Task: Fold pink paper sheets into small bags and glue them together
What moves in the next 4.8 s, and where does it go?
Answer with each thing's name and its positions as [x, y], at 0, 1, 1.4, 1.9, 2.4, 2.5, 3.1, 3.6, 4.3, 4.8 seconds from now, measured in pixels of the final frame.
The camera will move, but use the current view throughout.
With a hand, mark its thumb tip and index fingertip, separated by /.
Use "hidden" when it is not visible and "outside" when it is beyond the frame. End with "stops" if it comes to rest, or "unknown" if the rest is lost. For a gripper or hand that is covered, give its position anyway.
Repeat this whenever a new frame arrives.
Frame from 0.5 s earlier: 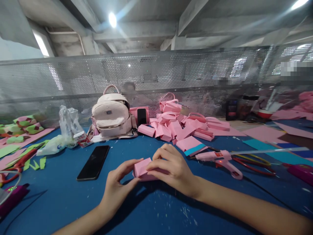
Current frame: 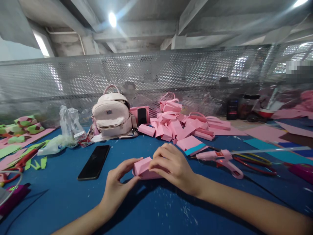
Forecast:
left hand: [141, 175]/[140, 161] [142, 176]/[142, 162] [142, 177]/[142, 163] [139, 176]/[143, 162] [138, 175]/[142, 162] [137, 176]/[142, 162] [137, 175]/[142, 162] [137, 171]/[138, 159] [135, 165]/[143, 159] [142, 176]/[138, 154]
right hand: [151, 166]/[151, 167] [144, 174]/[145, 172] [145, 173]/[147, 172] [147, 174]/[146, 173] [153, 222]/[174, 225] [150, 223]/[173, 227] [147, 217]/[167, 219] [154, 163]/[156, 160] [154, 155]/[157, 158] [154, 155]/[156, 159]

